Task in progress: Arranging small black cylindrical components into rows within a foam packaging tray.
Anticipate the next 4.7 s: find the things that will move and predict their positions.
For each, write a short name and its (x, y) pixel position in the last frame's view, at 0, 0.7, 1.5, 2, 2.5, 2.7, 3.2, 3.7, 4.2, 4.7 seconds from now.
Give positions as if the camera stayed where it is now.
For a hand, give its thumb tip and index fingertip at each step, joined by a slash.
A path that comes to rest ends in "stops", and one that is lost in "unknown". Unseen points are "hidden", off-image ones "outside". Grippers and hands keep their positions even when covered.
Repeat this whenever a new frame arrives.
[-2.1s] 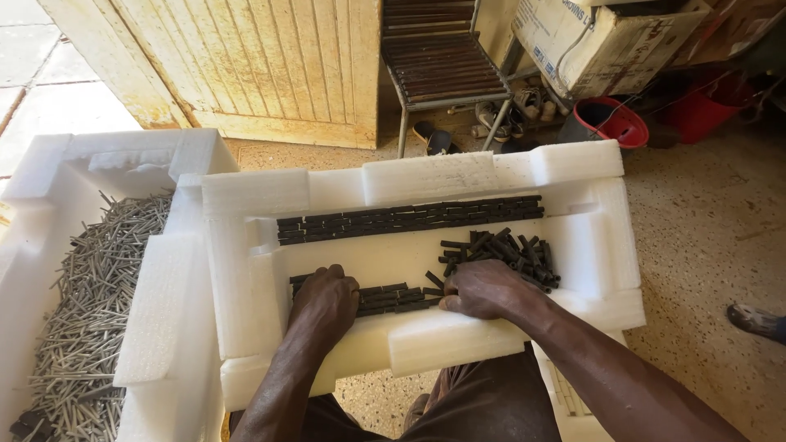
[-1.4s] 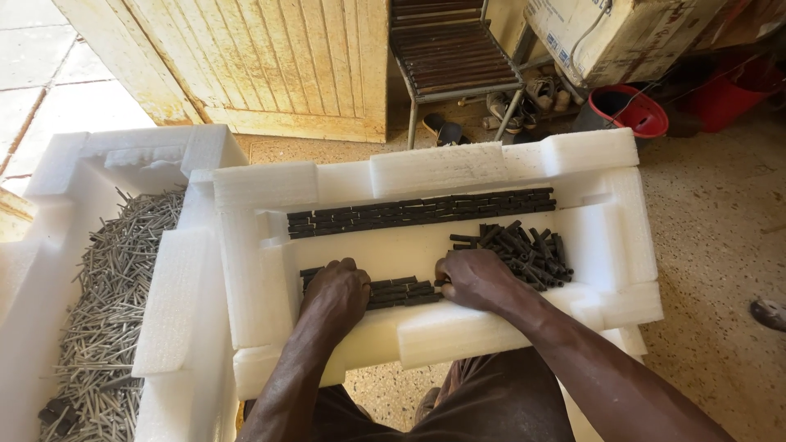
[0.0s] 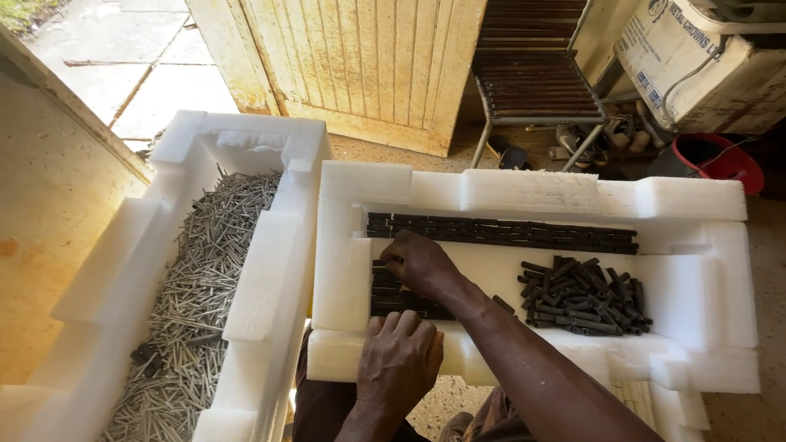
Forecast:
small black cylinder: hidden hidden (420, 254) (388, 258) (397, 258) (397, 258) hidden hidden hidden hidden
small black cylinder: hidden hidden hidden hidden hidden hidden (535, 257) (552, 263) (552, 260) (557, 266)
left hand: (440, 333)/(427, 339) (441, 332)/(431, 333) (441, 332)/(430, 339) (440, 331)/(429, 342) (439, 334)/(433, 329) (429, 320)/(397, 273) (374, 278)/(384, 240) (331, 254)/(385, 219) (338, 257)/(393, 223) (352, 265)/(394, 226)
right hand: (387, 262)/(381, 261) (552, 277)/(534, 260) (419, 254)/(412, 249) (393, 252)/(385, 244) (548, 287)/(541, 267) (548, 286)/(541, 275) (535, 259)/(535, 244) (555, 262)/(551, 251) (544, 258)/(544, 256) (547, 266)/(549, 262)

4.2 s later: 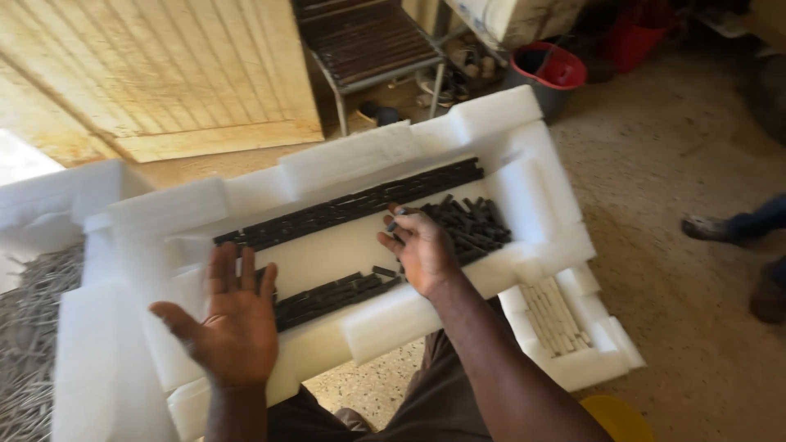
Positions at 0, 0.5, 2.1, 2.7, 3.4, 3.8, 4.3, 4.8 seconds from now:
small black cylinder: (395, 221) (400, 226) (665, 164) (402, 179) (278, 285) (276, 294) (287, 292) (287, 292)
right hand: (401, 218)/(401, 215) (405, 225)/(405, 220) (623, 167)/(645, 168) (400, 189)/(402, 174) (296, 284)/(293, 275) (288, 286)/(288, 284) (403, 229)/(398, 222) (379, 236)/(374, 226)

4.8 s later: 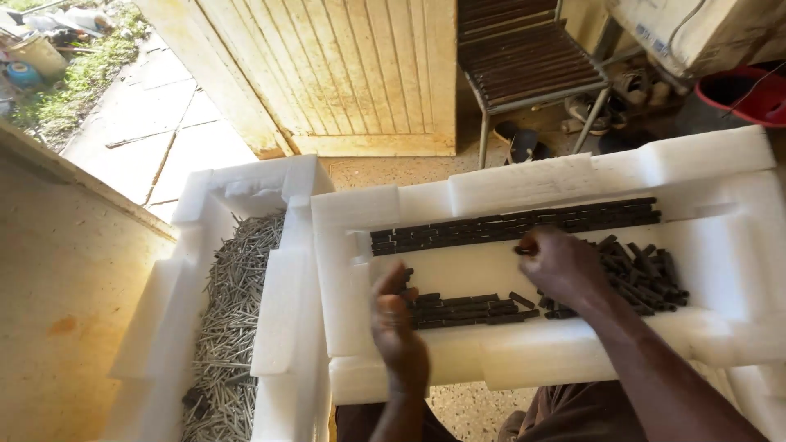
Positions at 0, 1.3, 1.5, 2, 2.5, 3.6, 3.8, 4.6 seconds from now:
small black cylinder: (524, 249) (423, 292) stops
small black cylinder: hidden hidden hidden (485, 256) (384, 266) (390, 270) stops
small black cylinder: hidden hidden hidden hidden hidden (457, 253) (400, 255) (386, 264)
left hand: (382, 307)/(404, 272) (388, 318)/(422, 306) (415, 323)/(438, 331) (427, 333)/(446, 333) stops
right hand: (519, 264)/(514, 251) (566, 250)/(571, 248) (565, 253)/(572, 245) (484, 261)/(485, 251) (399, 267)/(388, 264) (461, 257)/(461, 248) (408, 259)/(405, 251) (462, 259)/(460, 253)

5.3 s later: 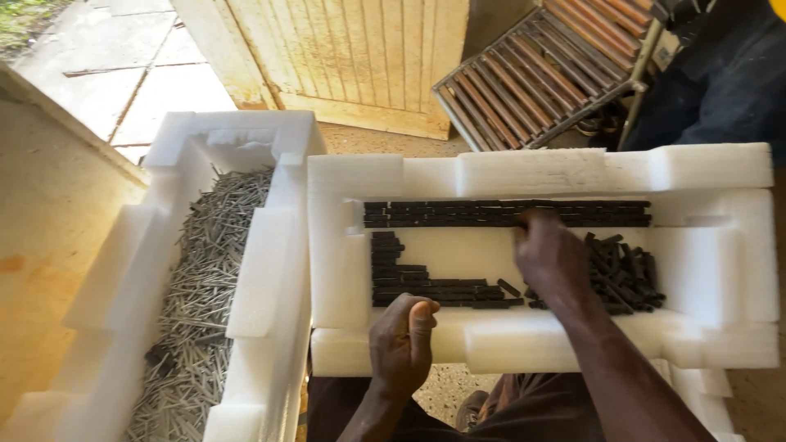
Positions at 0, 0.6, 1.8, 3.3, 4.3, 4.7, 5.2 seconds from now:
small black cylinder: (522, 221) (377, 226) (387, 226) hidden hidden hidden hidden
small black cylinder: hidden hidden (539, 263) (412, 259) (410, 263) (408, 261) (416, 262)
left hand: (423, 308)/(438, 312) (418, 307)/(436, 310) (396, 294)/(420, 302) stops
right hand: (510, 232)/(519, 221) (388, 231)/(377, 222) (535, 273)/(538, 260) (422, 260)/(408, 258) (423, 265)/(404, 261) (418, 262)/(402, 258) (548, 267)/(533, 250)

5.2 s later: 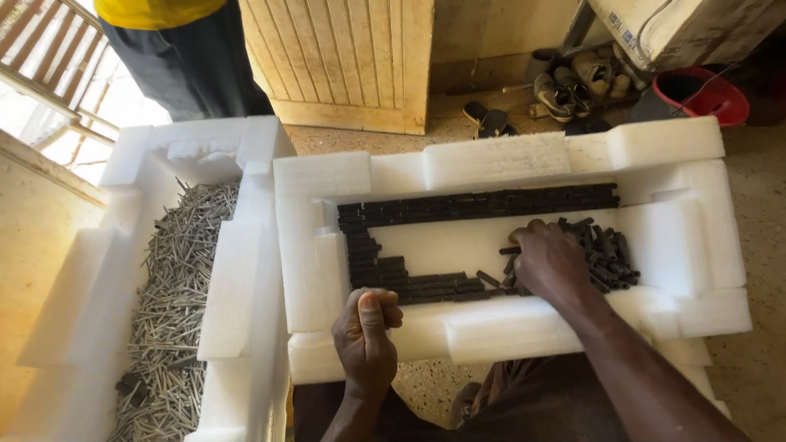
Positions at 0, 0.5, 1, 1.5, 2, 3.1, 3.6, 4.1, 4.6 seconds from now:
small black cylinder: (510, 250) (410, 247) (390, 253) (391, 254) (391, 254) (391, 254) (391, 254) hidden hidden
small black cylinder: hidden hidden hidden hidden hidden (441, 236) (377, 229) (382, 230) (387, 246)
right hand: (526, 254)/(511, 237) (423, 249)/(420, 243) (402, 253)/(395, 249) (471, 238)/(466, 234) (508, 270)/(505, 258) (445, 240)/(438, 232) (386, 229)/(379, 227) (392, 233)/(382, 223) (395, 244)/(387, 242)

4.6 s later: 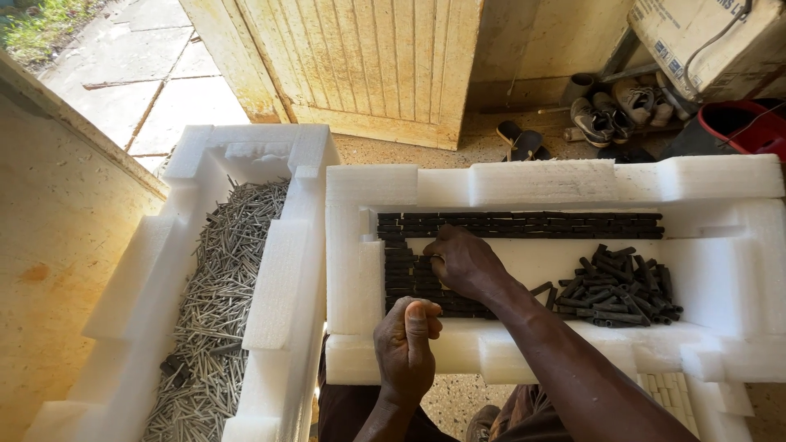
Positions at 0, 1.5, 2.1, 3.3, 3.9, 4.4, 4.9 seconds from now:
small black cylinder: hidden (449, 242) (423, 244) (425, 254) hidden hidden hidden
small black cylinder: hidden hidden hidden (496, 243) (424, 236) (421, 241) (416, 241)
right hand: (432, 257)/(423, 254) (446, 243)/(441, 240) (430, 244)/(422, 238) (501, 251)/(493, 246) (425, 233)/(420, 229) (438, 245)/(417, 232) (426, 245)/(412, 231)

